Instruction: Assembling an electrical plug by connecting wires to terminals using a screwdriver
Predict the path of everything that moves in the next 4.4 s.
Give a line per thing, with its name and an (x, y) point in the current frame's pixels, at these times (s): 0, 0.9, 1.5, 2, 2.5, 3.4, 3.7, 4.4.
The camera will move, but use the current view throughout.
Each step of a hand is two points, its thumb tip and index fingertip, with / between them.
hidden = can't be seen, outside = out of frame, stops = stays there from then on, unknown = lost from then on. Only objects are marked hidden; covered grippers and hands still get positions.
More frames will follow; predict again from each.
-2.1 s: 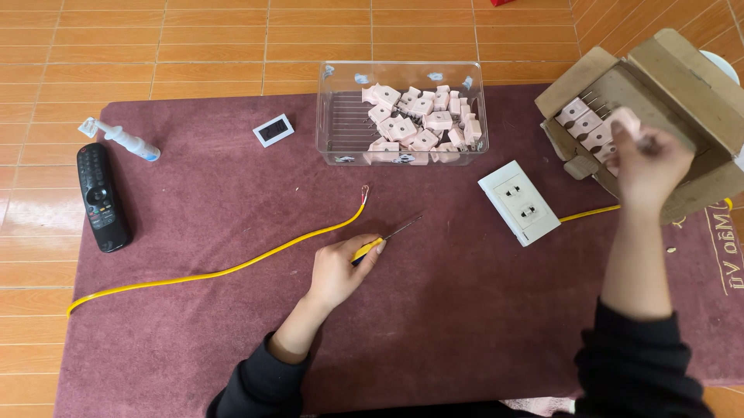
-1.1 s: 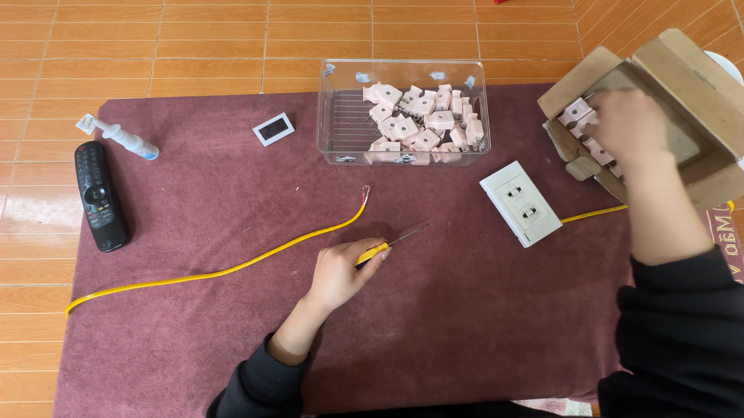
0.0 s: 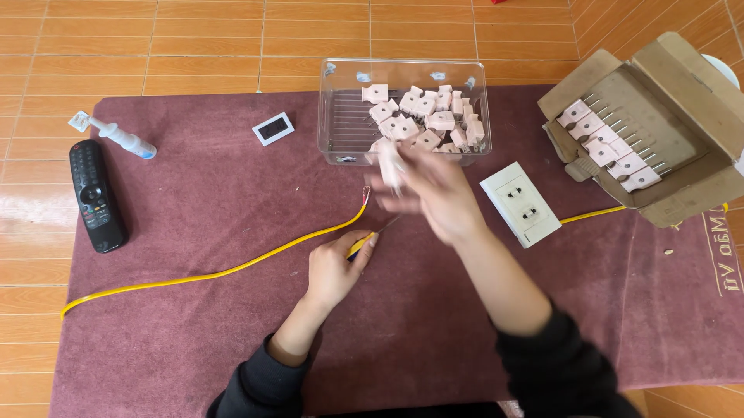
pink plug with two-piece casing: (392, 164) (426, 210) (430, 210) (425, 208) (419, 211) stops
left hand: (373, 242)/(371, 236) (374, 245)/(381, 235) (365, 237)/(378, 236) (371, 238)/(371, 218) (363, 234)/(364, 215) (354, 230)/(361, 224) (352, 228)/(361, 220) (356, 228)/(363, 226)
right hand: (395, 158)/(390, 147) (442, 209)/(425, 207) (435, 221)/(436, 204) (429, 220)/(432, 204) (427, 219)/(427, 206) (420, 220)/(420, 207) stops

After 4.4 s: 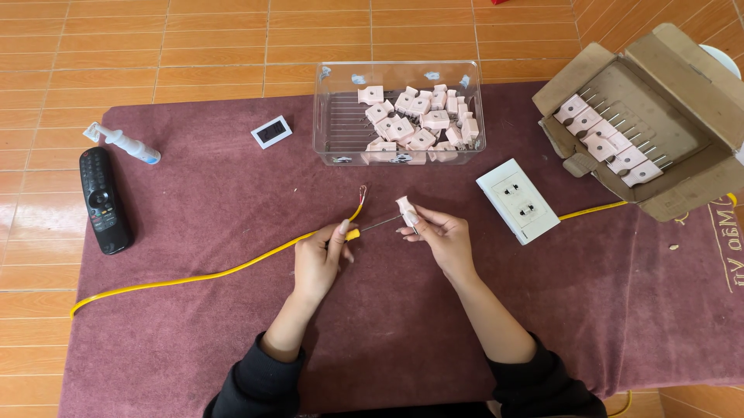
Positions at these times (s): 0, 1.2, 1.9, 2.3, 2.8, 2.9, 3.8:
yellow-handled screwdriver: (355, 233) (352, 237) (352, 237) (362, 233) (370, 255) (363, 249) (370, 259)
pink plug with two-piece casing: (407, 211) (413, 214) (419, 225) (421, 226) (396, 252) (394, 245) (386, 256)
left hand: (347, 226)/(355, 224) (340, 225)/(352, 238) (339, 227)/(353, 235) (356, 235)/(364, 223) (381, 263)/(378, 254) (375, 256)/(373, 248) (383, 268)/(382, 252)
right hand: (412, 216)/(414, 204) (412, 219)/(411, 205) (401, 232)/(406, 226) (401, 232)/(406, 217) (383, 274)/(377, 227) (382, 270)/(381, 222) (388, 274)/(376, 228)

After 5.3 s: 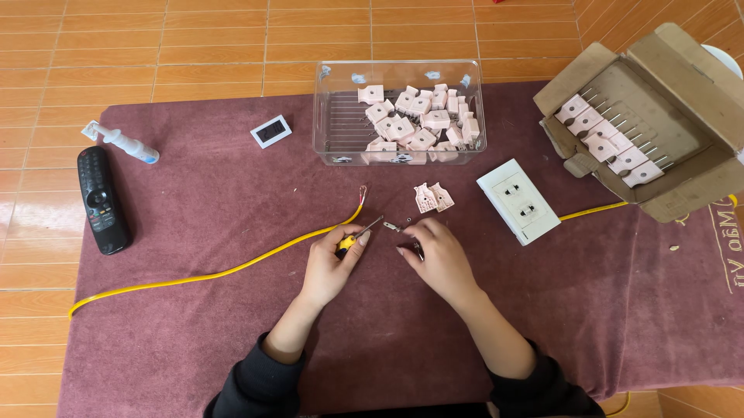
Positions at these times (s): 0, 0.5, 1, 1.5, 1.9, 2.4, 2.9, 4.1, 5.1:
yellow-handled screwdriver: (352, 239) (352, 240) (358, 249) (369, 259) (364, 252) (364, 251) (362, 243) (359, 238) (358, 245)
metal plug pin: (417, 247) (395, 247) (389, 254) (382, 257) (380, 249) (395, 242) (420, 223) (413, 225) (412, 228)
left hand: (365, 240)/(365, 233) (363, 240)/(367, 238) (374, 247)/(374, 241) (379, 260)/(375, 258) (373, 256)/(376, 253) (380, 257)/(380, 248) (363, 247)/(367, 239) (363, 244)/(363, 224) (346, 229)/(356, 243)
right hand: (404, 253)/(407, 234) (396, 257)/(390, 240) (388, 260)/(389, 218) (387, 262)/(382, 216) (386, 258)/(379, 239) (401, 240)/(398, 233) (430, 217)/(424, 206) (419, 228)/(419, 217) (417, 227)/(418, 216)

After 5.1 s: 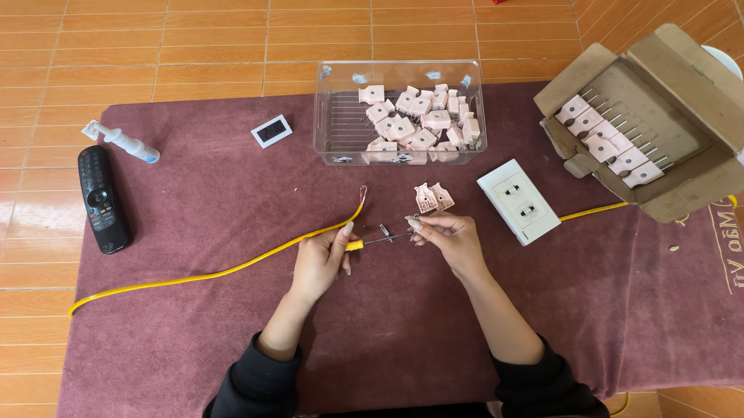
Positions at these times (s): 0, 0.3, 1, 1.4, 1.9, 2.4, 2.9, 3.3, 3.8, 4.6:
metal plug pin: (386, 232) (386, 232) (386, 232) (385, 232) (392, 237) (398, 242) (396, 245) (408, 234) (411, 228) (409, 226)
left hand: (346, 228)/(357, 242) (338, 223)/(353, 233) (342, 224)/(355, 234) (339, 224)/(353, 232) (339, 224)/(353, 232) (338, 224)/(352, 232) (338, 224)/(352, 231) (360, 244)/(358, 233) stops
right hand: (417, 227)/(418, 216) (411, 223)/(411, 216) (409, 233)/(410, 222) (388, 248)/(386, 234) (392, 258)/(390, 241) (399, 255)/(399, 229) (398, 250)/(394, 233) (410, 225)/(405, 219) (415, 224)/(411, 211) (415, 225)/(411, 219)

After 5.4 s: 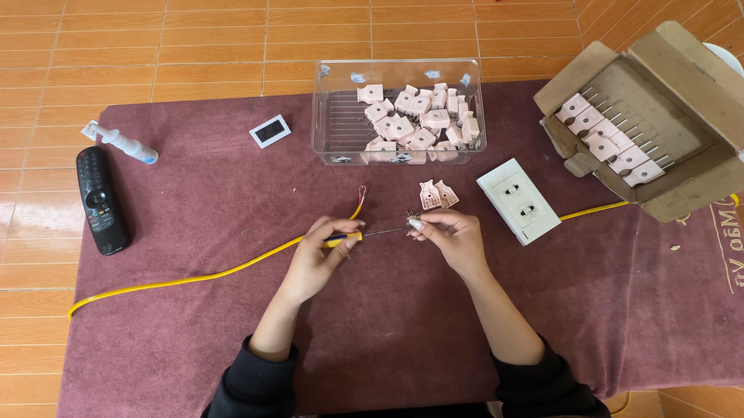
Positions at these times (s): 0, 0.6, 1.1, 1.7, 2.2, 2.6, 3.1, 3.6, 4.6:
yellow-handled screwdriver: (355, 236) (353, 238) (356, 238) (366, 247) (376, 272) stops
yellow cable with stripped end: (238, 269) (238, 269) (238, 269) (238, 269) (236, 270) (236, 275) (271, 280) (261, 276) (259, 281)
metal plug pin: (412, 226) (409, 228) (410, 226) (434, 205) (427, 208) (422, 209) (423, 207) (425, 207) (425, 213)
left hand: (355, 241)/(359, 225) (354, 239)/(357, 225) (354, 237)/(361, 235) (371, 253)/(367, 245) (295, 261)/(298, 241) (303, 247)/(308, 237) (372, 257)/(375, 248) (372, 251)/(377, 246) (364, 255)/(373, 251)
right hand: (420, 225)/(421, 218) (417, 227)/(416, 219) (419, 224)/(418, 217) (438, 207)/(440, 202) (428, 210)/(430, 205) (424, 210)/(427, 206) (427, 210)/(429, 204) stops

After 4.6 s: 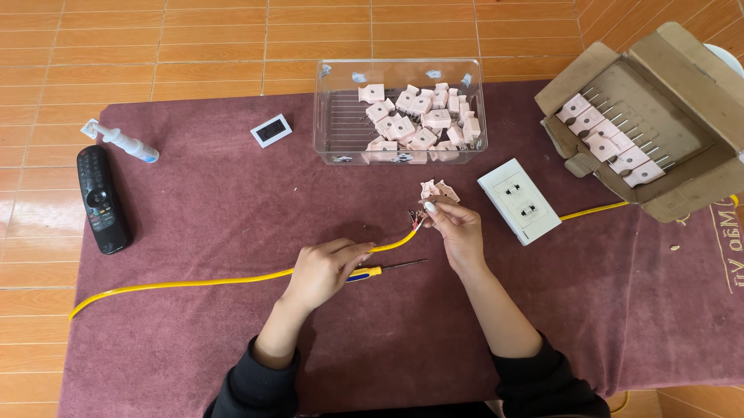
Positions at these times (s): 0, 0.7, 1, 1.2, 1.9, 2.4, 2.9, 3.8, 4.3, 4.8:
yellow-handled screwdriver: (375, 271) (375, 271) (375, 271) (375, 271) (375, 272) (336, 225) (345, 244) (346, 243) (346, 243) (352, 241)
yellow cable with stripped end: (258, 279) (255, 288) (255, 289) (254, 289) (256, 279) (252, 288) (251, 294) (251, 290) stops
metal plug pin: (424, 211) (413, 220) (413, 223) (417, 220) (418, 216) (410, 224) (406, 229) (406, 231) (407, 231) (412, 227)
left hand: (363, 253)/(372, 249) (354, 259)/(365, 255) (354, 261)/(366, 255) (353, 261)/(366, 254) (369, 277)/(361, 264) (330, 232)/(339, 219) (342, 244)/(349, 243) (333, 230)/(345, 242) (333, 230)/(344, 243) (341, 233)/(353, 225)
right hand: (430, 208)/(428, 202) (417, 218)/(415, 210) (416, 219)/(413, 211) (420, 216)/(416, 209) (416, 209)/(418, 202) (410, 215)/(410, 209) (405, 222)/(405, 215) (407, 224)/(409, 218) (405, 225)/(407, 219) (414, 221)/(415, 215)

